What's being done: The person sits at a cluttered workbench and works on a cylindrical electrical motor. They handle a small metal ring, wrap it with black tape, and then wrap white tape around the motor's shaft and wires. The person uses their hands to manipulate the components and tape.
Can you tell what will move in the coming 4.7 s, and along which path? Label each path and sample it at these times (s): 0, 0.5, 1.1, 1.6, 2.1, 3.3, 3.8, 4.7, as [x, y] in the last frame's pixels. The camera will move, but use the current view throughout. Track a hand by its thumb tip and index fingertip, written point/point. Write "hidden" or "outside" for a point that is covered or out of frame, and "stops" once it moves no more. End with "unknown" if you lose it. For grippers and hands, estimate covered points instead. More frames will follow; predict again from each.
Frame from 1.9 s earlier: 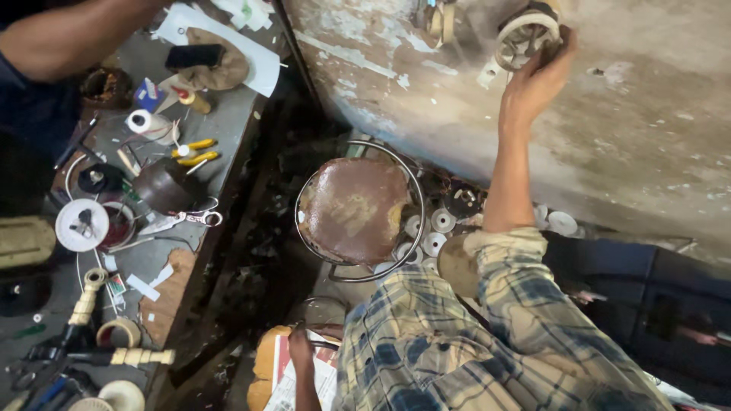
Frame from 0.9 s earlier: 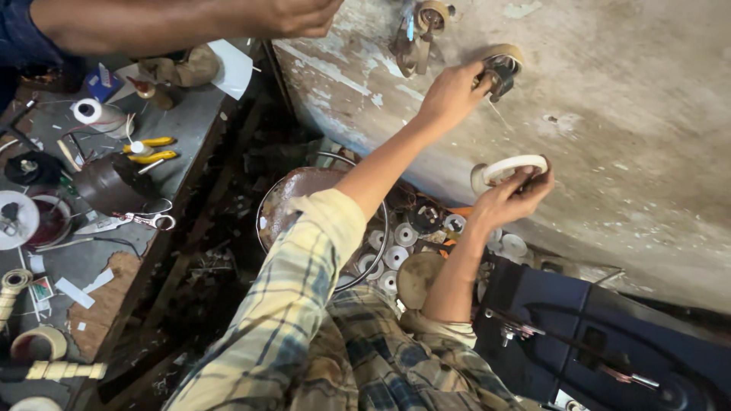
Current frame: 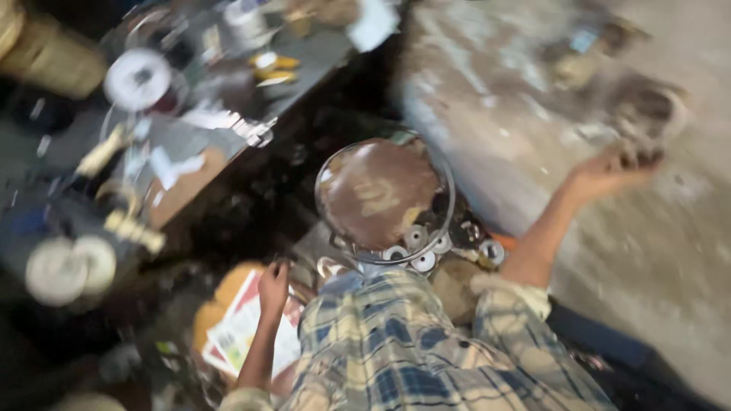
black electrical tape roll: [280, 266] [275, 294] [241, 334] [194, 248] [228, 174] [349, 181] stops
left hand: [290, 252]/[291, 250] [278, 293]/[272, 288] [246, 328]/[238, 321] [202, 249]/[192, 240] [240, 189]/[230, 175] [349, 185]/[341, 178] [346, 187]/[341, 182] [342, 182]/[338, 177]
right hand: [632, 131]/[675, 138] [271, 302]/[266, 289] [230, 344]/[231, 330] [190, 252]/[186, 251] [231, 176]/[227, 175] [358, 177]/[353, 174] [352, 179]/[344, 173] [351, 179]/[343, 172]

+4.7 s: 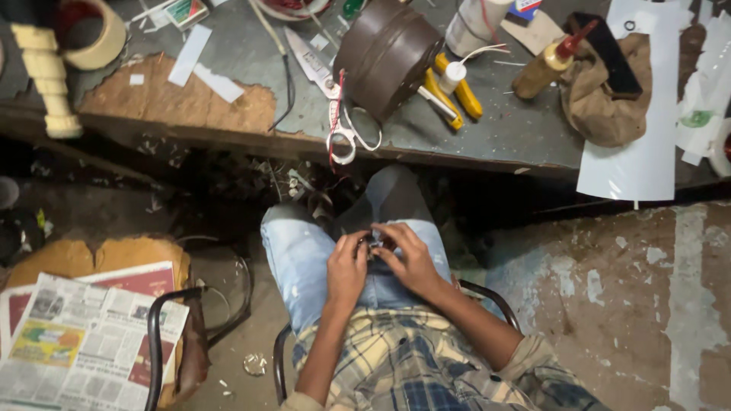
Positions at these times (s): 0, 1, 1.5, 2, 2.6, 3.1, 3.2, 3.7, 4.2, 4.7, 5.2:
black electrical tape roll: [372, 242] [381, 246] [389, 242] [390, 246] [391, 258] [394, 255] [393, 254] [385, 251] [384, 252] stops
small scrap of black tape: hidden hidden [364, 239] [343, 242] [342, 254] [307, 202] [299, 190] [246, 112] [349, 189] [396, 176] [437, 164]
left hand: [363, 243]/[365, 232] [362, 239]/[361, 219] [355, 241]/[355, 229] [338, 245]/[348, 237] [343, 249]/[345, 241] [294, 201]/[291, 189] [262, 155]/[256, 140] [253, 121]/[245, 90] [347, 198]/[343, 176] [404, 189]/[424, 164] [454, 181]/[469, 155]
right hand: [377, 251]/[377, 233] [387, 249]/[386, 242] [398, 248]/[398, 238] [404, 247]/[404, 241] [399, 269]/[399, 260] [406, 255]/[402, 248] [405, 254]/[401, 247] [394, 260]/[391, 253] [392, 267]/[390, 257] [388, 273]/[388, 263] [384, 277]/[383, 268]

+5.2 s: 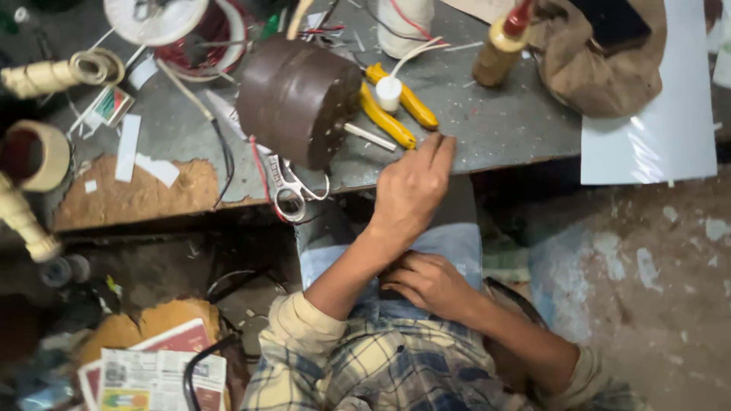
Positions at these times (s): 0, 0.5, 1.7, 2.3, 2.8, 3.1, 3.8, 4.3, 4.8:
black electrical tape roll: [383, 268] [384, 270] [402, 260] [442, 237] [439, 242] [441, 242] [469, 227] [473, 233] [482, 211]
brown cylindrical motor: [298, 100] [298, 100] [298, 100] [298, 100] [306, 86] [305, 89] [303, 104] stops
small white capacitor with wires: [388, 92] [388, 92] [388, 92] [388, 92] [388, 92] [388, 92] [388, 92] [388, 92] [410, 119]
small scrap of black tape: [396, 167] [442, 141] [442, 141] [442, 141] [442, 141] [442, 141] hidden hidden hidden
left hand: [440, 170]/[448, 136] [391, 281]/[384, 247] [420, 278]/[391, 230] [434, 258]/[388, 207] [343, 146]/[360, 112] [326, 160]/[345, 134] [482, 124]/[477, 104] [462, 117]/[458, 117] [468, 95]/[473, 72]
right hand: [390, 289]/[387, 279] [398, 282]/[394, 273] [422, 252]/[418, 243] [457, 240]/[454, 234] [454, 247]/[450, 240] [454, 247]/[450, 240] [479, 227]/[477, 220] [485, 233]/[480, 225] [496, 212]/[493, 205]

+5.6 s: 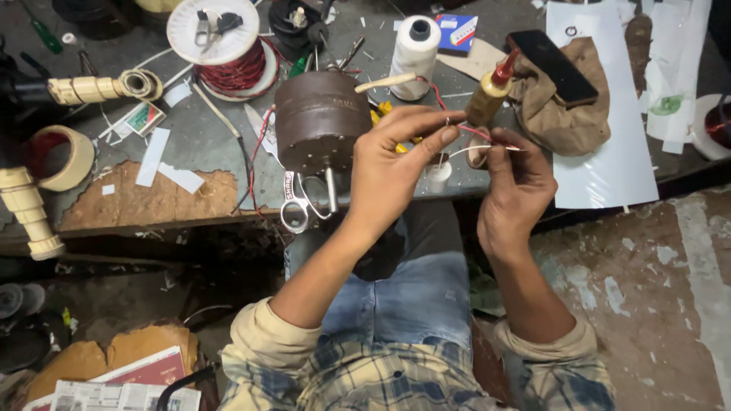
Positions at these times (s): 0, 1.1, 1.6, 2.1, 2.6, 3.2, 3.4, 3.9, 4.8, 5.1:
black electrical tape roll: [479, 153] [533, 154] [509, 151] [504, 153] [502, 138] [490, 157] [491, 166] [495, 175] [530, 176] [511, 143]
left hand: [454, 134]/[458, 112] [471, 153]/[463, 116] [487, 164]/[486, 126] [493, 173]/[492, 132] [470, 151]/[475, 134] [468, 156]/[475, 139] [474, 157]/[476, 138] [476, 173]/[489, 130] [470, 177]/[492, 156] [483, 172]/[483, 155]
right hand: [488, 148]/[491, 139] [536, 157]/[545, 150] [500, 155]/[513, 143] [514, 159]/[527, 152] [503, 161]/[538, 117] [487, 179]/[555, 140] [483, 180]/[541, 152] [504, 157]/[520, 141] [585, 198]/[522, 169] [514, 179]/[514, 145]

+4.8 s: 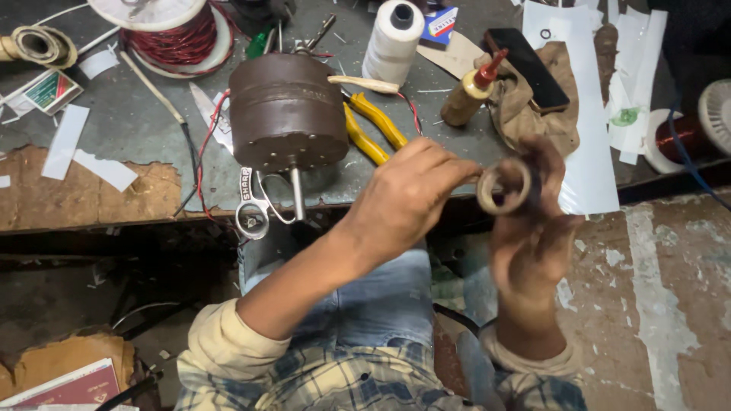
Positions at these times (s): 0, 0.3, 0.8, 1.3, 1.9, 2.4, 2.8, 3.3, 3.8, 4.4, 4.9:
black electrical tape roll: [507, 187] [488, 149] [472, 172] [474, 201] [477, 163] [480, 200] [496, 139] [483, 184] [512, 140] [476, 191] [484, 128]
left hand: [445, 184]/[469, 164] [458, 179]/[460, 163] [457, 185]/[466, 163] [450, 171]/[461, 155] [459, 166]/[464, 145] [460, 169]/[465, 157] [467, 167]/[470, 151] [460, 170]/[464, 155] [457, 174]/[472, 157] [456, 165]/[459, 159] [452, 160]/[457, 149]
right hand: [563, 216]/[497, 178] [490, 190]/[488, 151] [489, 189]/[478, 184] [500, 221]/[476, 212] [469, 187]/[469, 173] [505, 213]/[476, 203] [537, 168]/[498, 131] [491, 198]/[473, 197] [552, 163]/[508, 140] [486, 215]/[475, 206] [501, 155]/[491, 120]

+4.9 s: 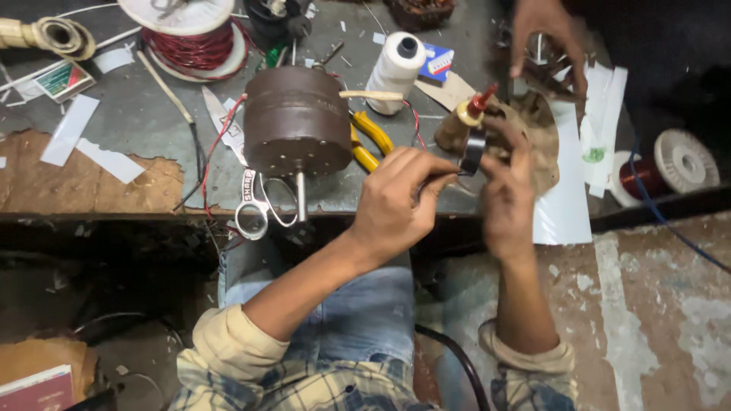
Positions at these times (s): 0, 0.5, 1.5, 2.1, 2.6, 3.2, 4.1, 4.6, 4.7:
black electrical tape roll: [473, 152] [454, 201] [467, 165] [471, 177] [470, 183] [469, 180] [470, 193] [475, 179] [475, 179]
left hand: [443, 177]/[449, 168] [440, 171]/[437, 169] [448, 181]/[460, 150] [450, 168]/[451, 158] [456, 164]/[456, 153] [462, 183]/[466, 160] [454, 184]/[459, 169] stops
right hand: [487, 175]/[478, 145] [466, 224]/[454, 209] [459, 180]/[468, 177] [449, 191]/[469, 184] [464, 195]/[483, 184] [482, 171]/[492, 165] [486, 181]/[486, 169] [465, 196]/[510, 165] [462, 195]/[510, 164]

